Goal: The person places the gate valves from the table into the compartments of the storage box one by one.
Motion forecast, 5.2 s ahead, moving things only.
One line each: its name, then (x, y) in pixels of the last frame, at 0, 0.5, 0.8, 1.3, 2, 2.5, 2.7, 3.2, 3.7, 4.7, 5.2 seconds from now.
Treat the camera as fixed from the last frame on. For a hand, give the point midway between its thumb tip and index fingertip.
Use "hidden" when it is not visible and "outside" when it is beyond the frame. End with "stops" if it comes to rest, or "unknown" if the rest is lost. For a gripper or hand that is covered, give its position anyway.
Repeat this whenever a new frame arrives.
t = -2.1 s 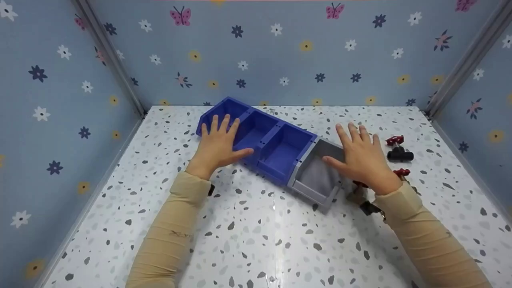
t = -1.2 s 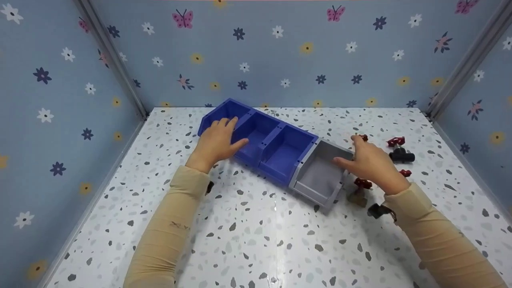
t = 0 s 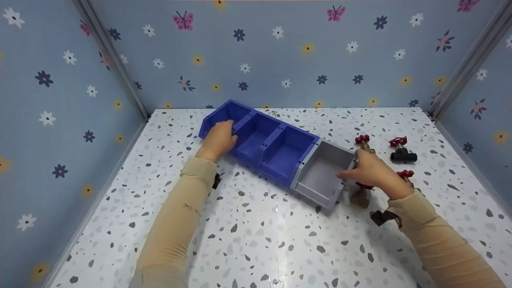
blue and gray four-compartment storage box: (273, 152) (273, 151) (272, 151) (268, 150) (266, 148) (264, 148) (264, 148) (263, 148) (264, 147) (265, 142) (266, 143)
left hand: (229, 125) (227, 128) (225, 130) (222, 135) (219, 141) (217, 141) (216, 142) (216, 142) (217, 143) (221, 140) (219, 136)
right hand: (339, 161) (338, 163) (338, 159) (338, 153) (337, 143) (335, 138) (335, 137) (335, 140) (336, 151) (337, 143) (341, 139)

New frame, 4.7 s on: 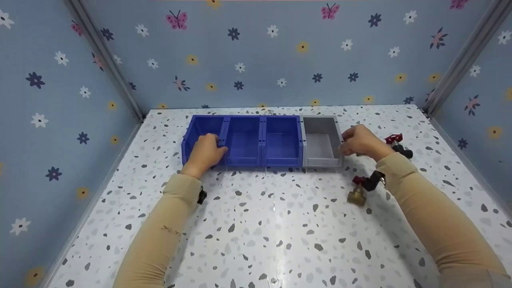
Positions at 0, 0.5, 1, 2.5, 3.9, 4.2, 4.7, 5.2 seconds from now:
left hand: (217, 140) (215, 135) (194, 129) (182, 140) stops
right hand: (333, 141) (337, 137) (348, 135) (357, 142) (351, 149) (352, 148) (353, 145) (353, 143)

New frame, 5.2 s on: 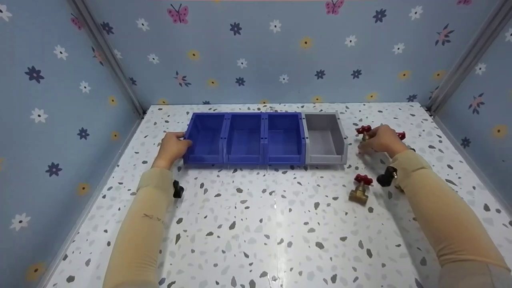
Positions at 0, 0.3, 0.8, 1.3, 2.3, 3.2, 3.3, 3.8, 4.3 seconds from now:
brass gate valve with red handwheel: (366, 138) (363, 135) (364, 129) (363, 123) (359, 115) (346, 112) (345, 113) (338, 113) (332, 116)
right hand: (355, 140) (353, 138) (353, 131) (354, 122) (348, 115) (335, 113) (334, 113) (326, 114) (321, 117)

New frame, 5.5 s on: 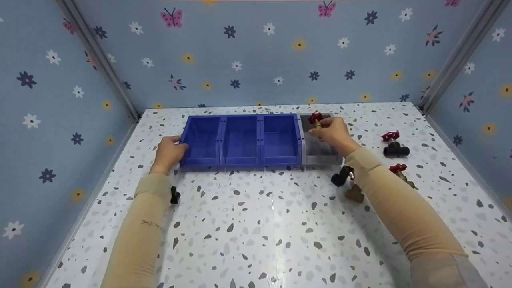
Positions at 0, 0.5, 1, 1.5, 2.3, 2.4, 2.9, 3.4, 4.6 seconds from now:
brass gate valve with red handwheel: (318, 126) (315, 130) (312, 134) (310, 137) (311, 139) (311, 138) (310, 141) stops
right hand: (308, 124) (306, 128) (305, 132) (304, 134) (304, 135) (304, 135) (305, 138) (303, 138) (308, 127)

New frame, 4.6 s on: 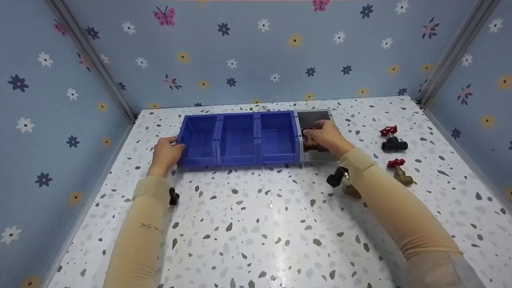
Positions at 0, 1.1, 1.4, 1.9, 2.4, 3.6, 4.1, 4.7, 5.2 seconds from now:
right hand: (305, 124) (310, 115) (311, 111) (320, 105) (329, 100) (353, 97) (364, 98) (374, 101) (386, 108)

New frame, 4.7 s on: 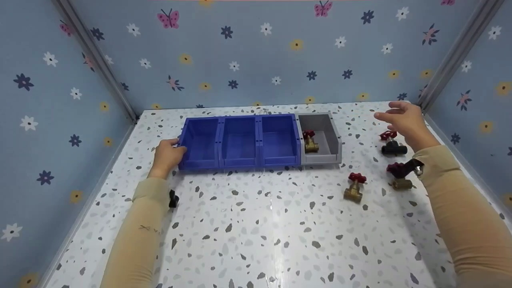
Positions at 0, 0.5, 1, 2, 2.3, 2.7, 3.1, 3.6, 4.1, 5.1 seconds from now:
black gate valve with red handwheel: (392, 145) (392, 145) (392, 145) (392, 144) (392, 144) (392, 144) (391, 144) (390, 143) (392, 141) (386, 130)
right hand: (374, 105) (386, 112) (390, 126) (386, 141) (386, 143) (386, 145) (385, 144) (383, 145) (383, 142) (373, 131)

